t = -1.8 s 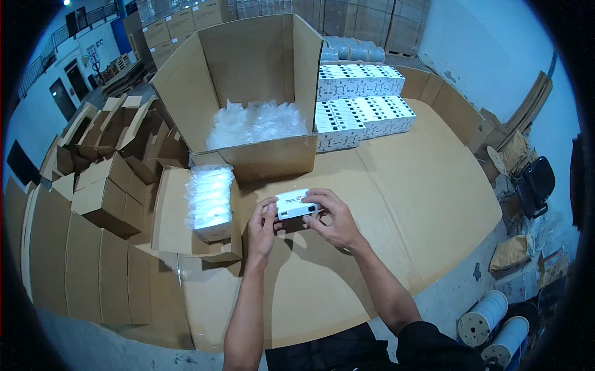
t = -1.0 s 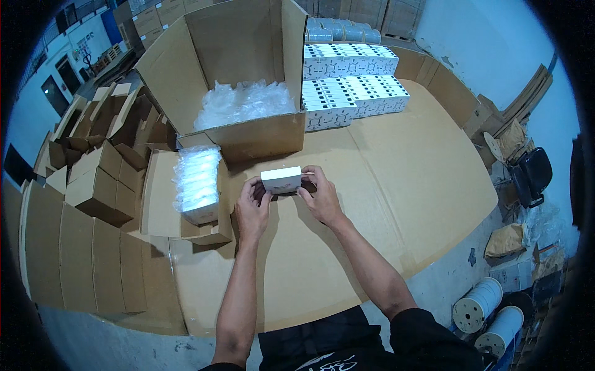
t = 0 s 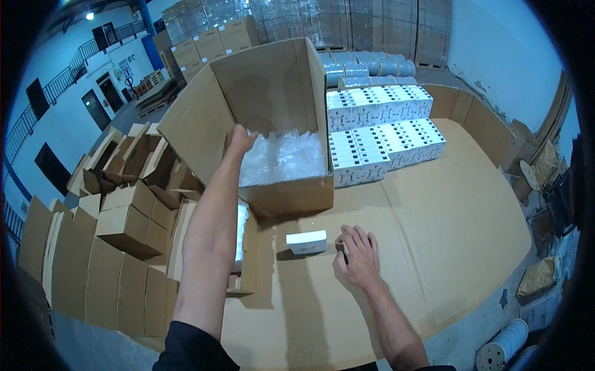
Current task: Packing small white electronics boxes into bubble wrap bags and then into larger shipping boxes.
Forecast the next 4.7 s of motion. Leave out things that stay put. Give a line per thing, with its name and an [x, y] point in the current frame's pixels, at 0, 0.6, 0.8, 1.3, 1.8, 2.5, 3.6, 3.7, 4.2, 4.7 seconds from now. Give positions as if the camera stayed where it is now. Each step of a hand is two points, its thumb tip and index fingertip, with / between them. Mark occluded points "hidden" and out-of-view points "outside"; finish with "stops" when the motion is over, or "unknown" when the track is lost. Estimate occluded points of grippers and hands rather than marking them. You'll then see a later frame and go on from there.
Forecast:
clear bubble wrap bag: [253, 139] [251, 119] [245, 104] [311, 243] [324, 278] [318, 285] [315, 282] [316, 282] [330, 261] [314, 286]
left hand: [256, 135]/[246, 132] [243, 123]/[240, 121] [240, 104]/[239, 104] [299, 247]/[301, 240] [304, 268]/[308, 273] [295, 260]/[300, 263] [281, 258]/[287, 261] [281, 258]/[287, 261] [295, 269]/[290, 259] [292, 264]/[298, 268]
right hand: [342, 255]/[343, 241] [343, 253]/[343, 241] [344, 253]/[344, 241] [354, 253]/[354, 244] [339, 270]/[342, 267] [337, 276]/[338, 258] [344, 275]/[345, 254] [341, 277]/[335, 256] [346, 263]/[344, 259] [326, 288]/[325, 288]

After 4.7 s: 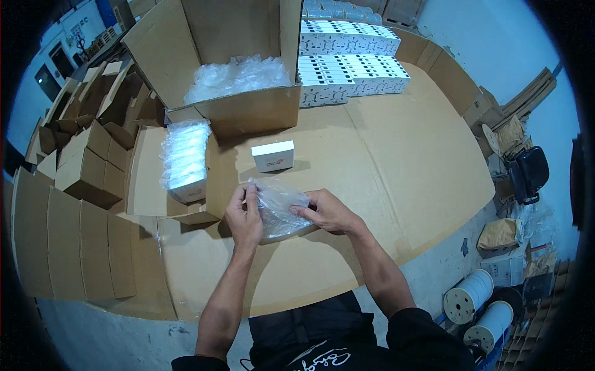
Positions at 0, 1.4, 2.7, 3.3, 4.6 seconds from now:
small white electronics box: [273, 156] [273, 156] [273, 156] [273, 156] [295, 150]
clear bubble wrap bag: [280, 210] [287, 199] [285, 195] [285, 198] [275, 183]
left hand: [255, 186]/[261, 191] [287, 208]/[276, 189] [296, 215]/[282, 191] [294, 217]/[285, 192] [281, 206]/[270, 186]
right hand: [293, 210]/[292, 212] [328, 154]/[326, 151] [294, 201]/[281, 188] [296, 205]/[278, 185] [307, 157]/[305, 133]

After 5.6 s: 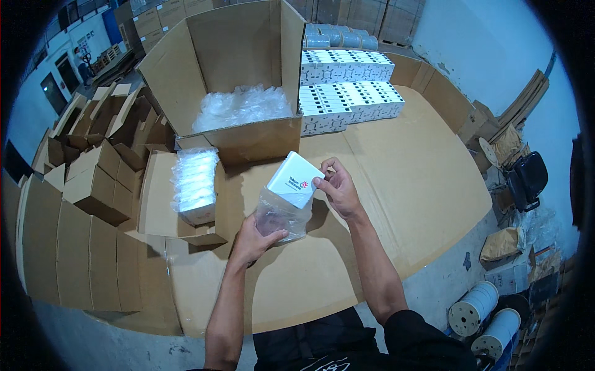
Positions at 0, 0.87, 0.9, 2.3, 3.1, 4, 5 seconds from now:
small white electronics box: [296, 180] [280, 208] [279, 207] stops
left hand: [287, 234]/[278, 213] [274, 211]/[273, 207] [272, 210]/[271, 206] [267, 211]/[266, 205] [259, 205]/[249, 213] [262, 212]/[248, 207] [273, 215]/[263, 199]
right hand: [313, 180]/[322, 172] [295, 188]/[293, 181] [294, 185]/[292, 178] [288, 208]/[280, 201] [289, 195]/[291, 189] [289, 206]/[281, 197] [292, 210]/[282, 198]

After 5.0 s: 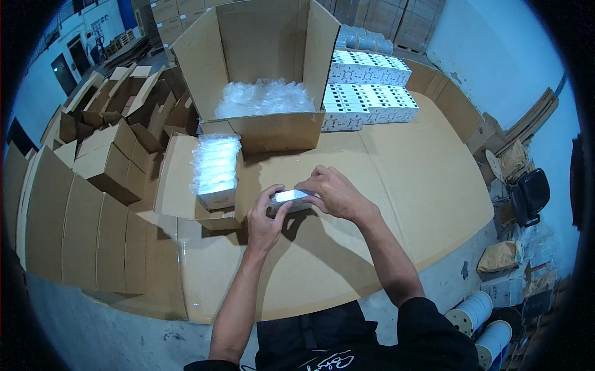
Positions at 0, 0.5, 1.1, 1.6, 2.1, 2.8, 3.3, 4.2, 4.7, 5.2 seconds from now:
small white electronics box: [292, 199] [276, 169] [212, 199] stops
clear bubble wrap bag: [291, 199] [274, 168] [211, 198] stops
small white electronics box: hidden hidden hidden hidden hidden [360, 120] [356, 127] [298, 169] [294, 170] [290, 177]
left hand: [289, 205]/[281, 188] [291, 275]/[278, 252] [283, 277]/[277, 261] [282, 279]/[276, 263] [278, 277]/[272, 255] [299, 196]/[294, 175] [299, 196]/[295, 175] [277, 171]/[279, 168] [277, 183]/[273, 169] [280, 192]/[270, 173]
right hand: [308, 201]/[299, 189] [302, 175]/[299, 160] [234, 192]/[225, 181] [231, 200]/[229, 194] [289, 202]/[284, 187] [360, 133]/[366, 112] [363, 135]/[363, 121] [313, 181]/[309, 169] [309, 179]/[315, 166] [310, 188]/[311, 168]

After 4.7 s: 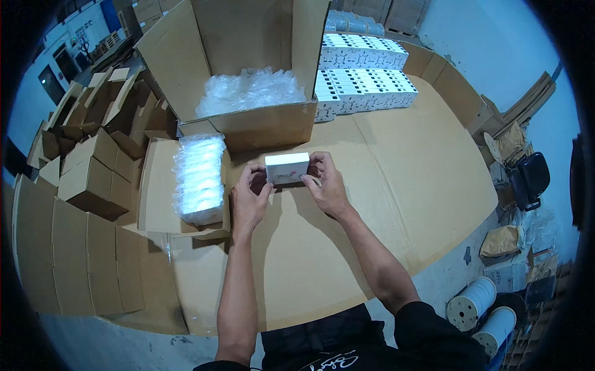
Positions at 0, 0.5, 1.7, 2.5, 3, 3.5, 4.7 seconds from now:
clear bubble wrap bag: hidden hidden [265, 85] [247, 49] [275, 130] [299, 222] [305, 206]
left hand: [270, 183]/[264, 167] [273, 192]/[262, 172] [269, 90]/[261, 77] [245, 34]/[244, 42] [245, 117]/[261, 121] [276, 206]/[280, 213] [295, 225]/[290, 211]
right hand: [305, 176]/[311, 161] [306, 186]/[307, 164] [319, 183]/[319, 171] [314, 184]/[313, 172] [328, 185]/[326, 179] [316, 201]/[314, 200] [318, 202]/[324, 192]

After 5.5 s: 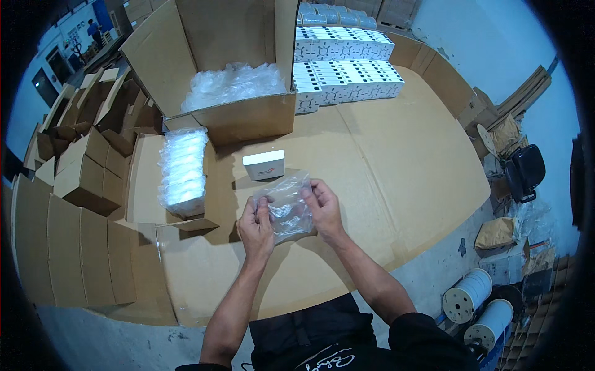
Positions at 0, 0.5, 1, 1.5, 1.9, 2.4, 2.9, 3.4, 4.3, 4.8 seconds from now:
small white electronics box: [264, 165] [264, 165] [264, 165] [264, 165] [264, 165] [264, 165] [289, 163] [286, 130] [281, 172] [269, 184]
clear bubble wrap bag: [284, 206] [282, 209] [286, 211] [281, 208] [285, 209] [281, 197] [277, 195] [278, 197] [274, 199] [266, 193]
left hand: [262, 199]/[270, 202] [289, 216]/[276, 198] [291, 218]/[282, 202] [286, 211]/[274, 198] [293, 220]/[277, 196] [287, 216]/[269, 195] [286, 213]/[266, 191] [287, 214]/[268, 192] [284, 212]/[265, 192] [262, 193]/[257, 187]
right hand: [306, 185]/[299, 188] [299, 194]/[297, 198] [292, 193]/[289, 179] [292, 197]/[291, 193] [287, 203]/[281, 194] [298, 154]/[287, 134] [306, 163]/[299, 153] [311, 138]/[317, 132] [300, 160]/[306, 154] [285, 175]/[283, 166]

